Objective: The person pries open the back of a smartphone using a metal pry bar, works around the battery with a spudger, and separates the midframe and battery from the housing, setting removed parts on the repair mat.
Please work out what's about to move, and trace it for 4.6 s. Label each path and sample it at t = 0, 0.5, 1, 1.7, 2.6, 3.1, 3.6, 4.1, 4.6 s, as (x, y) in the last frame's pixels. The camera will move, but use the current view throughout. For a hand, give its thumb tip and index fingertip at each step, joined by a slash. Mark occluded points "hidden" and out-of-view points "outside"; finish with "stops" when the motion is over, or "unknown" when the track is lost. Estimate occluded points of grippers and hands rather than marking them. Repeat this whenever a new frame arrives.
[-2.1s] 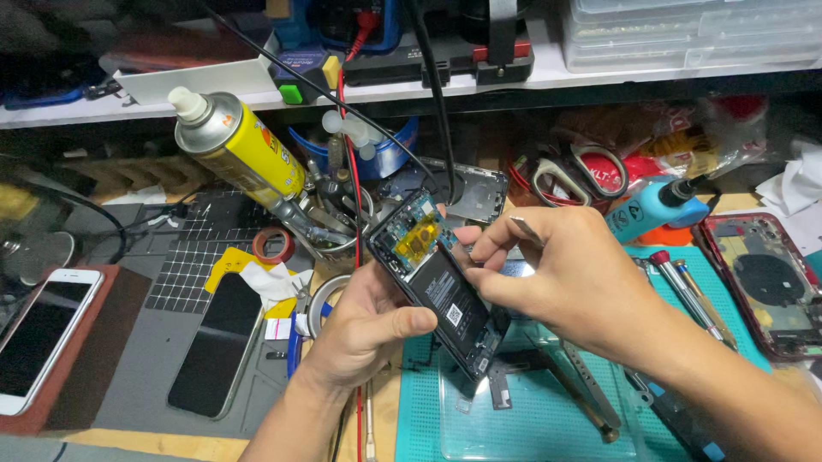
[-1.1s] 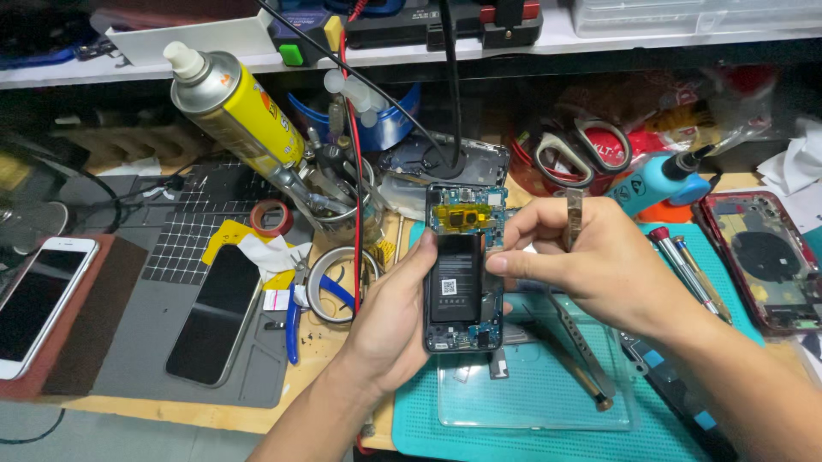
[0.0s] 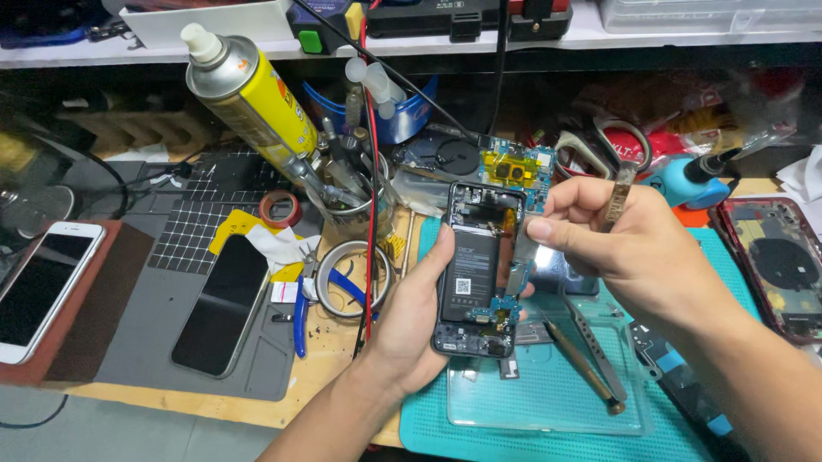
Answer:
opened black smartphone with battery: (479, 271) (475, 275) (412, 271) (436, 251) (463, 237) (479, 246) (472, 253) (411, 262) (418, 270)
blue motherboard with yellow tape: (528, 231) (562, 234) (558, 234) (509, 252) hidden hidden hidden (497, 252) (550, 231)
flat metal pry tool: (618, 203) (656, 212) (628, 203) (555, 207) hidden hidden hidden hidden (576, 194)
tiny black phone component: hidden hidden hidden hidden (551, 304) (593, 322) (572, 353) (558, 354) (541, 356)
left hand: (443, 227)/(508, 241) (452, 240)/(494, 250) (394, 238)/(429, 228) (427, 244)/(439, 208) (455, 231)/(466, 197) (466, 238)/(479, 205) (460, 247)/(478, 214) (402, 254)/(410, 207) (410, 252)/(400, 204)
right hand: (536, 228)/(538, 228) (571, 227)/(573, 227) (564, 231)/(572, 235) (524, 235)/(523, 218) (563, 310)/(566, 291) (601, 338)/(604, 305) (594, 367)/(585, 351) (489, 268)/(527, 257) (556, 235)/(559, 231)

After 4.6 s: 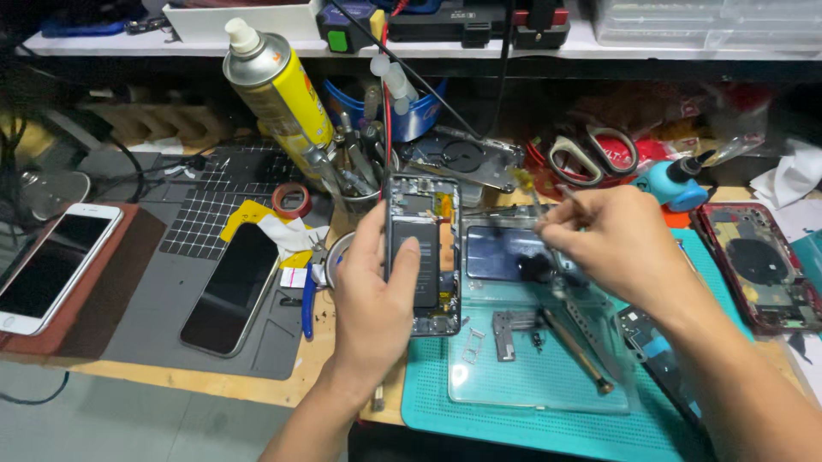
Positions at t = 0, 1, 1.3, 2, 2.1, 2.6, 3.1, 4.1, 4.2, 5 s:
opened black smartphone with battery: (424, 255) (490, 280) (497, 268) stops
blue motherboard with yellow tape: (545, 231) (530, 251) (532, 248) (505, 249) (503, 254) (505, 254) (513, 255) (529, 271) (530, 266) (534, 259)
flat metal pry tool: (569, 196) (605, 231) (612, 226) (647, 241) (650, 245) (649, 240) (666, 239) (641, 247) (638, 248) (645, 265)
left hand: (416, 240)/(407, 196) (479, 256)/(467, 249) (512, 226)/(519, 241) (484, 249)/(487, 239) (484, 256)/(486, 243) (479, 249)/(477, 244) (494, 257)/(487, 244) (523, 275)/(525, 249) (517, 268)/(518, 238) (517, 252)/(530, 225)
right hand: (551, 235)/(553, 231) (538, 251)/(532, 258) (547, 253)/(548, 259) (573, 269)/(568, 244) (577, 273)/(576, 255) (589, 264)/(581, 271) (595, 256)/(585, 246) (593, 293)/(574, 288) (589, 293)/(576, 285) (580, 310)/(564, 286)

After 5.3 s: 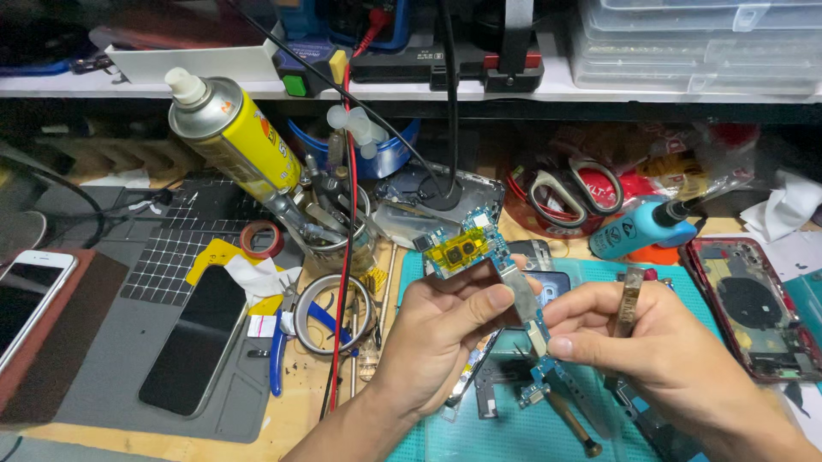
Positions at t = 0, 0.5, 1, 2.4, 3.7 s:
blue motherboard with yellow tape: (520, 295) (523, 290) (530, 293) (537, 295) (523, 308)
flat metal pry tool: (628, 303) (631, 310) (638, 309) (629, 318) (647, 326)
left hand: (502, 293)/(519, 266) (500, 283)/(523, 266) (508, 288)/(535, 262) (520, 294)/(538, 267) (506, 308)/(500, 297)
right hand: (557, 346)/(550, 326) (556, 346)/(550, 334) (570, 336)/(569, 336) (566, 343)/(559, 347) (570, 362)/(561, 350)

